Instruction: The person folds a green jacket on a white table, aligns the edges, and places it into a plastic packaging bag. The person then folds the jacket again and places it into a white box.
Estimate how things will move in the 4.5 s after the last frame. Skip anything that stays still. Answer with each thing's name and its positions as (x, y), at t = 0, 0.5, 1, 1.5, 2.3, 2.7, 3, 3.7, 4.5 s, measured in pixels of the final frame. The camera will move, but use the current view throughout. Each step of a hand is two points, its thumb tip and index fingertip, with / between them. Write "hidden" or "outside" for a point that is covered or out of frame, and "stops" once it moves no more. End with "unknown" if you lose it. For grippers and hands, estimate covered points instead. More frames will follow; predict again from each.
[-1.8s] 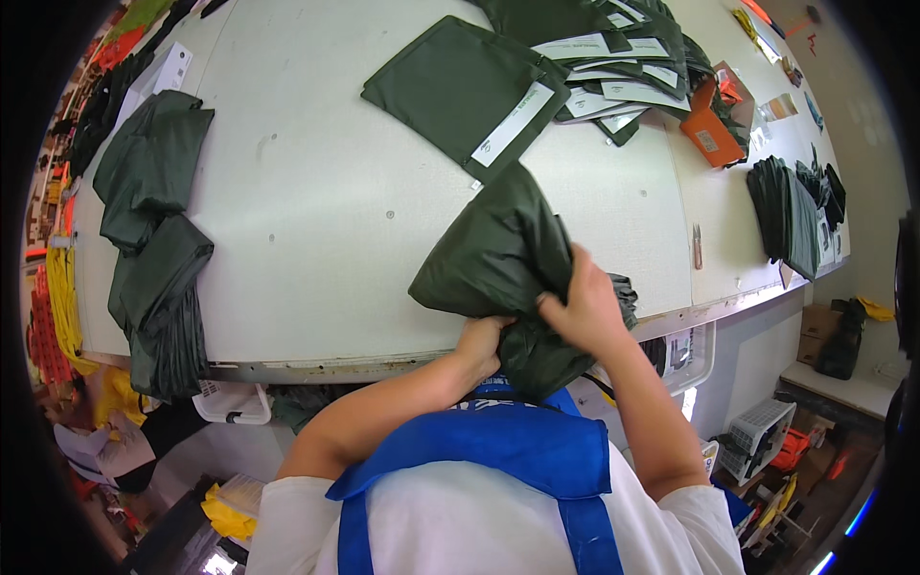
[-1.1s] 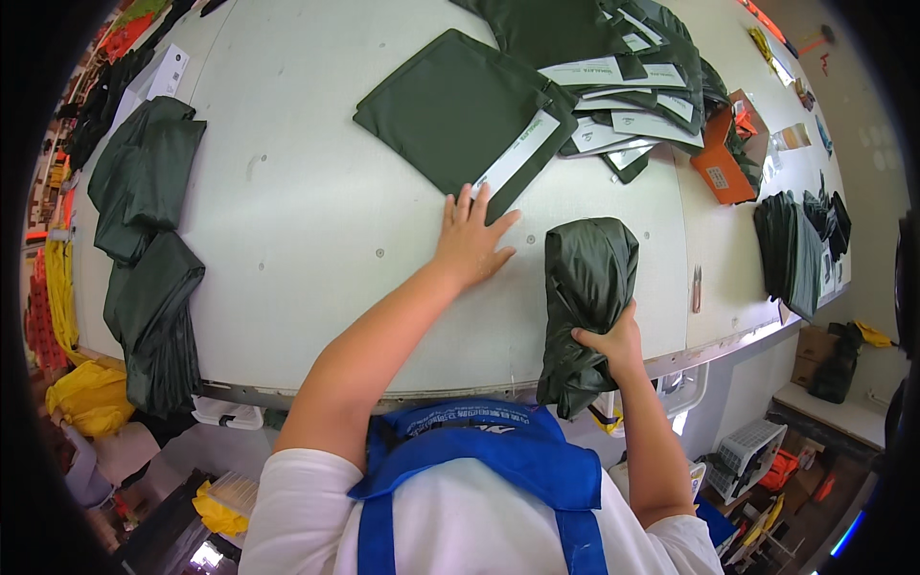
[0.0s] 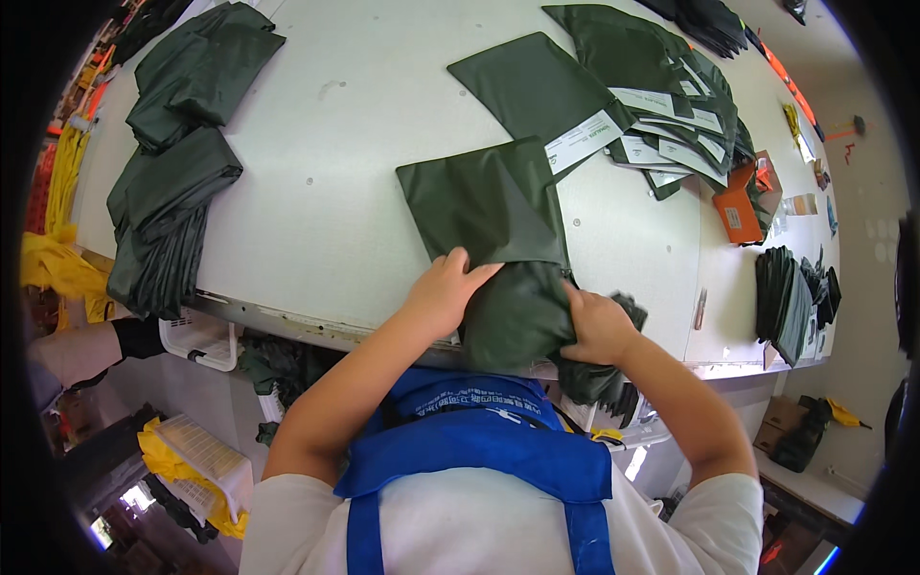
folded green jacket: (529, 316) (556, 333) (575, 302) (602, 294) (548, 299) (498, 318) (503, 329) (491, 337) (515, 329)
green packaging bag with clear printed front: (486, 213) (548, 195) (589, 175) (617, 174) (545, 208) (505, 230) (497, 238) (482, 237) (484, 233)
left hand: (462, 291)/(492, 265) (467, 304)/(468, 261) (506, 269)/(513, 219) (529, 261)/(521, 226) (498, 273)/(531, 271) (460, 283)/(502, 290) (459, 281)/(493, 282) (466, 310)/(417, 273) (505, 331)/(500, 323)
right hand: (566, 350)/(566, 280) (556, 301)/(580, 258) (589, 249)/(586, 230) (625, 247)/(611, 224) (559, 249)/(570, 237) (529, 260)/(527, 236) (512, 275)/(503, 254) (505, 308)/(505, 275) (519, 284)/(510, 274)

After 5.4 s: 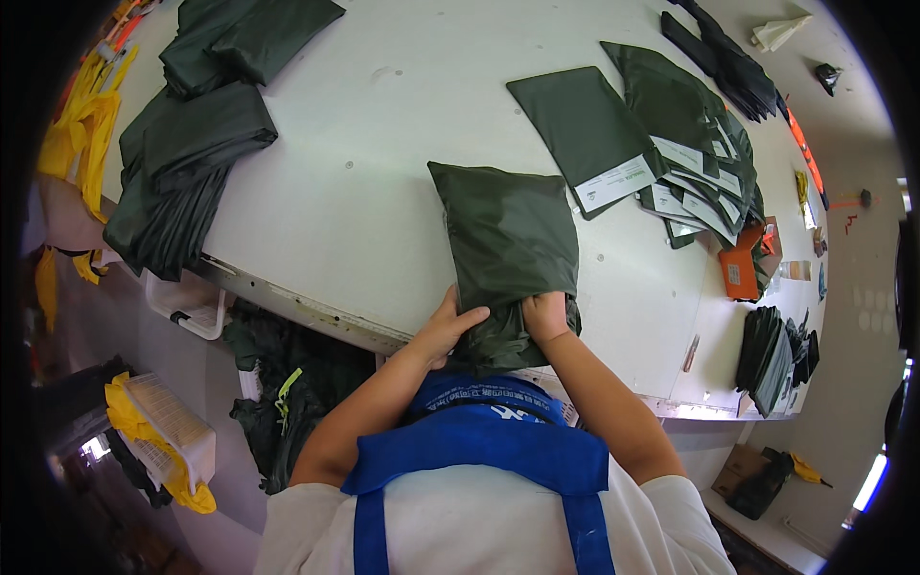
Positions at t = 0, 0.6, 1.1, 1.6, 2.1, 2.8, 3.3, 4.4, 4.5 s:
folded green jacket: (503, 338) (500, 332) (509, 358) (535, 273) (524, 299) (544, 328) (549, 333) (553, 343) (553, 343)
green packaging bag with clear printed front: (512, 241) (498, 236) (499, 266) (609, 276) (561, 353) (587, 355) (587, 364) (588, 372) (589, 374)
left hand: (490, 313)/(475, 279) (486, 329)/(468, 282) (471, 354)/(460, 300) (491, 227)/(496, 215) (517, 276)/(505, 283) (538, 295)/(540, 313) (535, 319)/(533, 312) (525, 329)/(530, 322) (524, 334)/(525, 328)
right hand: (517, 286)/(521, 255) (464, 241)/(474, 205) (541, 288)/(545, 285) (595, 324)/(580, 320) (554, 292)/(562, 250) (585, 331)/(565, 268) (591, 334)/(576, 286) (597, 345)/(578, 290) (600, 347)/(580, 294)

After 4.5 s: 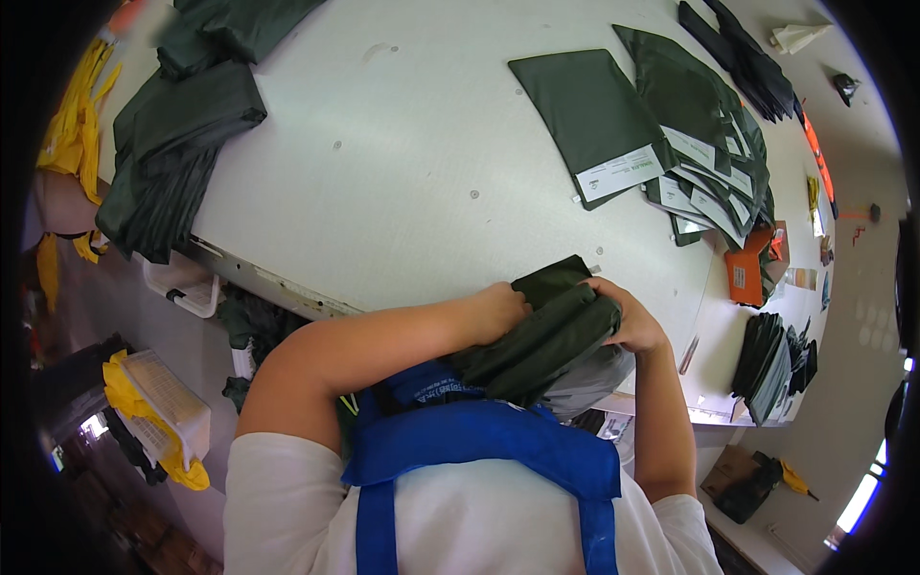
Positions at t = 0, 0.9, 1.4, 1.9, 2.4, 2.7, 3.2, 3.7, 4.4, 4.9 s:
green packaging bag with clear printed front: (579, 374) (587, 355) (560, 347) (533, 286) (547, 299) (551, 298) (556, 294) (529, 302) (541, 313) (541, 314)
left hand: (514, 326)/(516, 320) (538, 292)/(542, 275) (551, 270)/(548, 260) (489, 283)/(492, 271) (498, 294)/(501, 283) (493, 297)/(488, 284) (499, 306)/(497, 279) (494, 284)/(490, 260) (505, 263)/(495, 253) (521, 269)/(533, 250)
right hand: (591, 349)/(575, 290) (609, 305)/(598, 268) (556, 280)/(567, 265) (558, 268)/(566, 260) (506, 342)/(501, 314) (522, 333)/(509, 307) (505, 327)/(499, 306) (535, 288)/(547, 250) (551, 264)/(570, 252) (556, 260)/(565, 267)

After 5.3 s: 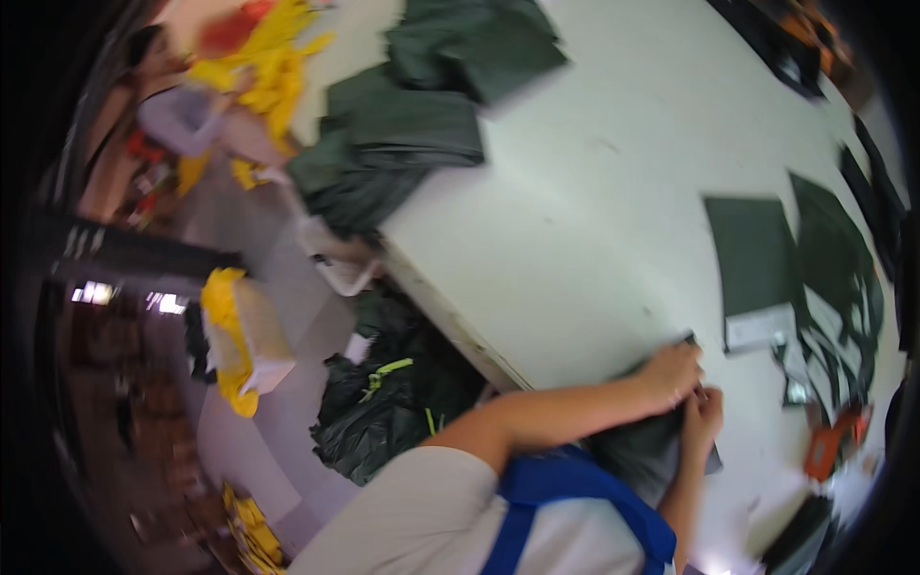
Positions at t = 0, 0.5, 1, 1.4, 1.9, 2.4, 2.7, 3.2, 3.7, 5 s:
green packaging bag with clear printed front: (650, 438) (650, 416) (645, 414) (668, 412) (671, 410) (662, 423) (663, 429) (659, 432) (659, 432) (665, 406)
left hand: (691, 382)/(687, 379) (658, 364)/(663, 353) (637, 369)/(632, 360) (654, 390)/(647, 386) (654, 391)/(650, 384) (649, 372)/(646, 368) (654, 404)/(653, 394) (642, 383)/(641, 375) (646, 383)/(645, 376) (591, 422)/(585, 416)
right hand: (690, 394)/(696, 392) (666, 389)/(666, 384) (642, 400)/(656, 371) (626, 396)/(636, 379) (636, 405)/(650, 385) (631, 426)/(645, 400) (626, 424)/(644, 399) (581, 449)/(581, 444) (586, 448)/(588, 444) (627, 398)/(633, 397)

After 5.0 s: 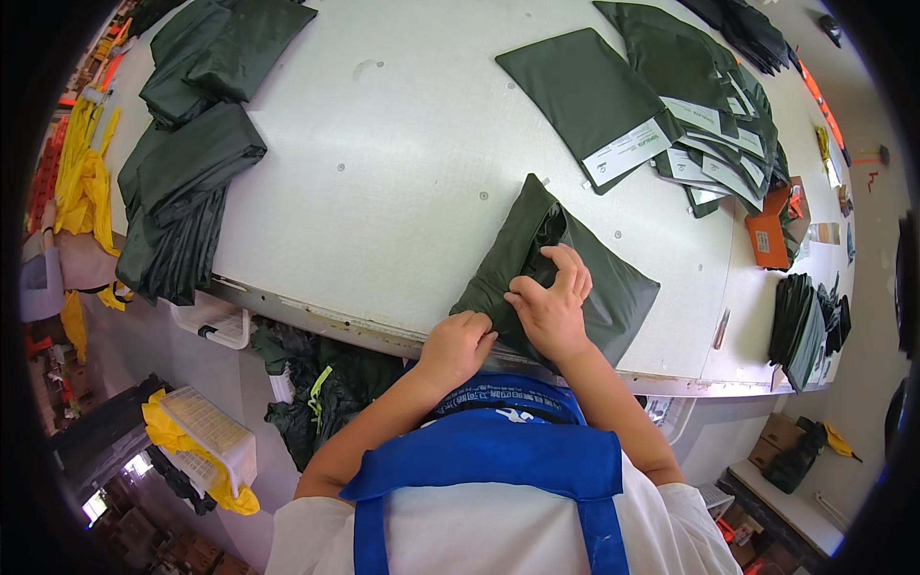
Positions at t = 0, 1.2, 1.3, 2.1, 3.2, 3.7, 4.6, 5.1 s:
green packaging bag with clear printed front: (561, 280) (619, 316) (647, 349) (699, 405) hidden hidden hidden hidden
green hooded jacket: hidden hidden hidden hidden (356, 447) (358, 473) (458, 509) (548, 38)
left hand: (494, 336)/(484, 334) (563, 372)/(580, 314) (581, 415)/(609, 349) (611, 448)/(613, 433) (375, 434)/(341, 430) (383, 501)/(377, 493) (151, 488)/(135, 451) (567, 49)/outside
right hand: (513, 295)/(518, 290) (564, 388)/(633, 345) (589, 416)/(655, 371) (697, 424)/(693, 421) (543, 428)/(547, 421) (421, 456)/(388, 425) (720, 471)/(695, 404) (580, 246)/(559, 243)

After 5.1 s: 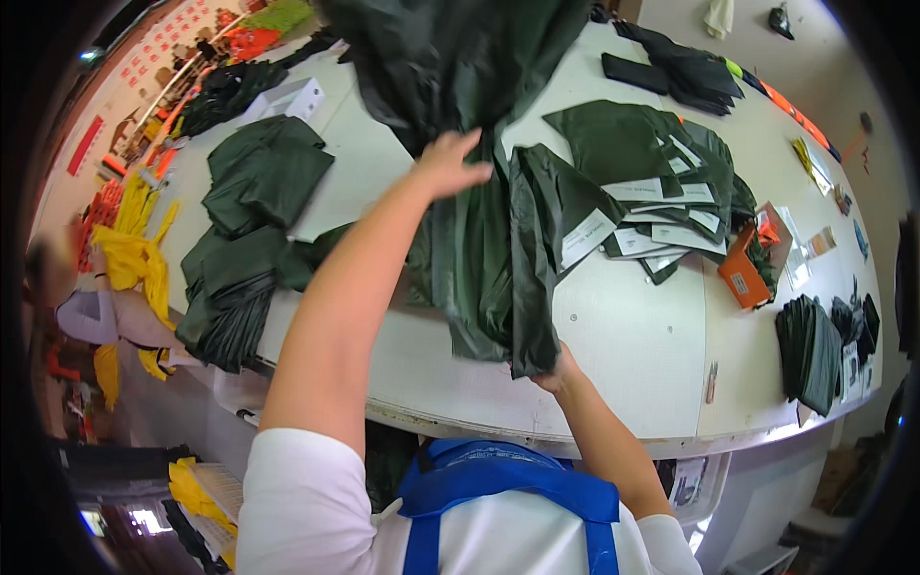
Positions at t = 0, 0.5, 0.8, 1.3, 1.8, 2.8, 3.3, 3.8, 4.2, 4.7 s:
green hooded jacket: (471, 172) (499, 209) (476, 229) (464, 247) (460, 221) (408, 246) (416, 242) (434, 248) (455, 247) (471, 255)
left hand: (485, 177)/(470, 133) (478, 309)/(482, 303) (355, 293)/(364, 278) (467, 348)/(464, 317) (430, 318)/(426, 304) (471, 337)/(469, 312) (449, 349)/(445, 321) (465, 363)/(459, 332) (473, 417)/(463, 380) (415, 392)/(411, 391)
right hand: (535, 331)/(518, 332) (572, 262)/(593, 259) (627, 351)/(627, 325) (587, 364)/(590, 344) (533, 361)/(534, 352) (474, 331)/(470, 342) (499, 354)/(504, 312) (482, 375)/(505, 333) (586, 345)/(583, 332) (619, 339)/(614, 331)

